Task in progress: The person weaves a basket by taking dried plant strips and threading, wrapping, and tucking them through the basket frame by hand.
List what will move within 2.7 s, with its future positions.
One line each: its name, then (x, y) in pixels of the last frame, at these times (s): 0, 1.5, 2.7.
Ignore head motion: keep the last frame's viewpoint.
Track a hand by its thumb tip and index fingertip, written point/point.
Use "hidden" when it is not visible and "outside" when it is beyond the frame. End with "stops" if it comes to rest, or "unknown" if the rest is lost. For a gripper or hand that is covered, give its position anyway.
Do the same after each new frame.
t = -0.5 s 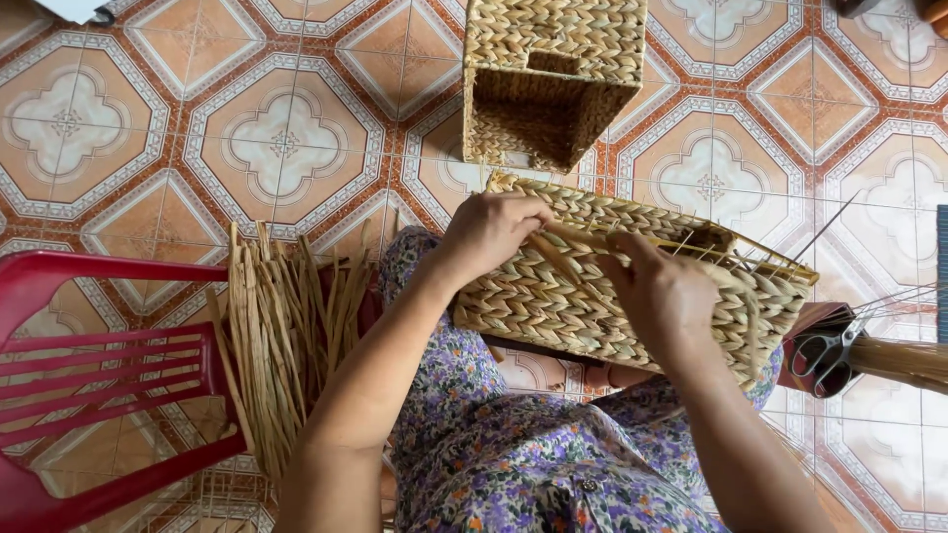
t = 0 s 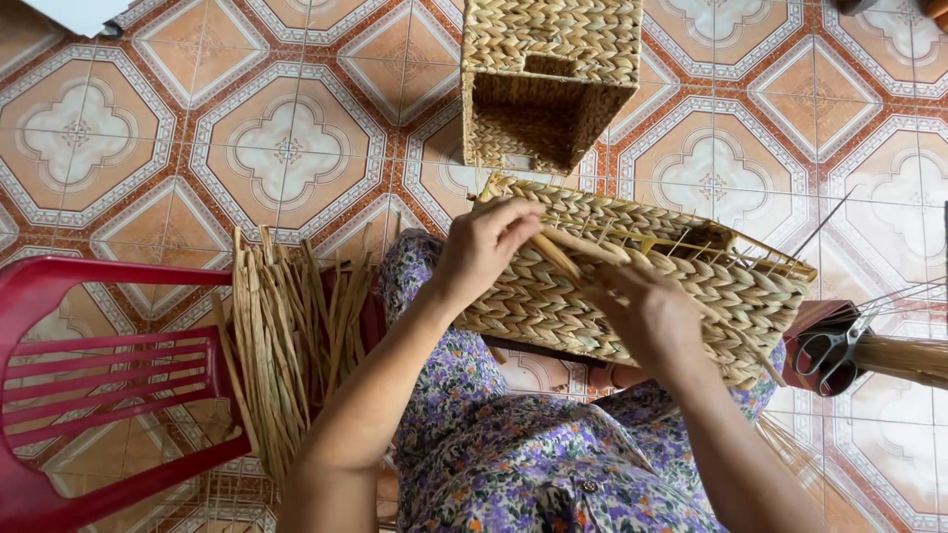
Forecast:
pale dried plant strip: (659, 287) (676, 331) (608, 311)
thick dried plant strip: (558, 258) (696, 194) (623, 304)
left hand: (534, 219)/(534, 207) (550, 228)/(550, 219) (553, 236)/(558, 233)
right hand: (597, 281)/(610, 270) (558, 248)/(571, 242) (694, 361)/(692, 340)

